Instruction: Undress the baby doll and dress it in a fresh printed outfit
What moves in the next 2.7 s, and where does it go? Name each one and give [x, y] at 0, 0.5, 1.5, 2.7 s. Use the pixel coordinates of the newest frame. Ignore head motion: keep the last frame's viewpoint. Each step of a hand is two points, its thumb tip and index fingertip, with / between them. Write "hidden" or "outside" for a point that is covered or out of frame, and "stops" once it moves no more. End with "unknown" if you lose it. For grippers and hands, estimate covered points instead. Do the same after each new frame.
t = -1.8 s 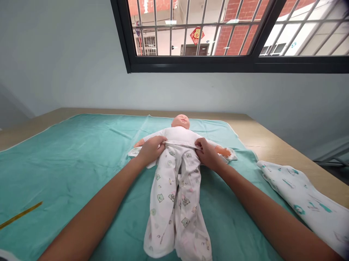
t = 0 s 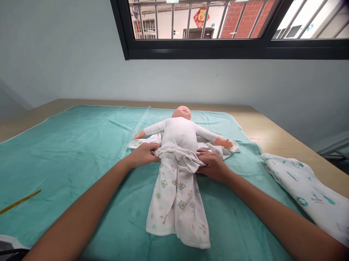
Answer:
white printed baby pants: [178, 186] [177, 190] [177, 199] [179, 206]
left hand: [161, 160]/[155, 157] [160, 178]/[163, 156] [164, 198]/[163, 174] [176, 237]/[167, 183]
right hand: [192, 168]/[200, 171] [194, 186]/[192, 163] [192, 223]/[190, 184] [186, 228]/[191, 198]

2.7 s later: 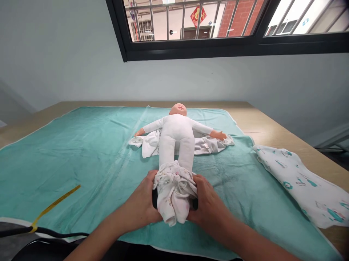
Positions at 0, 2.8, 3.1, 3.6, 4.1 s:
white printed baby pants: [175, 191] hidden hidden hidden [193, 98]

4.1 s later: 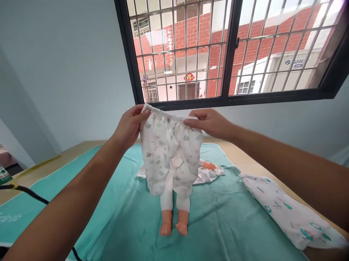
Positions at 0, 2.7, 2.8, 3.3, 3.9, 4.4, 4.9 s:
white printed baby pants: [171, 150] [174, 130] [177, 137] [188, 181] [183, 192] [187, 206] [189, 200]
left hand: [151, 111]/[151, 108] [176, 158]/[179, 152] [173, 163]/[180, 158] [186, 205]/[184, 194] [172, 188]/[185, 188] [185, 208]/[180, 194] [185, 203]/[183, 193]
right hand: [185, 119]/[195, 124] [178, 88]/[178, 91] [178, 90]/[178, 92] [185, 137]/[188, 138] [193, 212]/[185, 208] [177, 199]/[170, 185] [179, 175]/[182, 172]

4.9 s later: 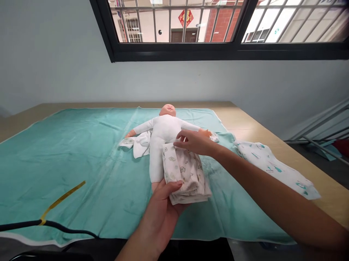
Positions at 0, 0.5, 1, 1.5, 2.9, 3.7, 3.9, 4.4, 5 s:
white printed baby pants: [185, 173] [192, 172] [180, 171] [169, 163] [43, 175] [67, 182] stops
left hand: [183, 180]/[179, 165] [181, 173]/[181, 167] [169, 154]/[168, 146] [164, 151]/[164, 147] unknown
right hand: [174, 144]/[176, 141] [181, 139]/[185, 139] [173, 159]/[168, 142] [180, 177]/[171, 174] [40, 207]/[34, 203] outside/[44, 242] [120, 230]/[98, 217] [209, 155]/[205, 152] [206, 153]/[203, 151]

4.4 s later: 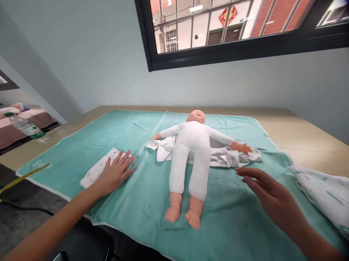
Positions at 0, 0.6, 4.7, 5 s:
left hand: [133, 168]/[136, 156] [166, 137]/[164, 130] [120, 145]/[119, 139] [179, 147]/[182, 141]
right hand: [246, 179]/[239, 173] [241, 174]/[237, 171] [201, 141]/[200, 141] [218, 161]/[215, 162]

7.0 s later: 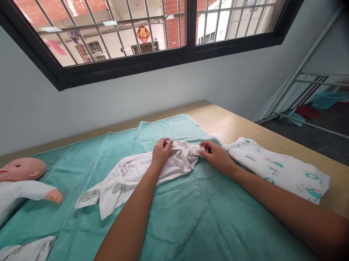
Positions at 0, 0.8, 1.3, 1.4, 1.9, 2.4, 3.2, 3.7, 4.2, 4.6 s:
white long-sleeved baby shirt: [143, 170] [144, 172] [144, 170] [145, 170] [148, 170] [157, 169] [158, 168] [157, 167] [155, 165] [154, 166]
left hand: [171, 142]/[170, 141] [172, 150]/[176, 142] [174, 152]/[180, 142] [174, 152]/[180, 142] [171, 151]/[176, 149] [159, 139]/[164, 133] [161, 137]/[163, 136] [159, 151]/[161, 139] [149, 175]/[150, 174] [136, 191]/[145, 185]
right hand: [201, 149]/[200, 146] [193, 157]/[193, 159] [193, 159]/[190, 151] [196, 154]/[194, 148] [195, 162]/[199, 161] [195, 166]/[198, 160] [181, 188]/[171, 191] [178, 199]/[161, 202] [186, 178]/[186, 178] [189, 181]/[196, 184]

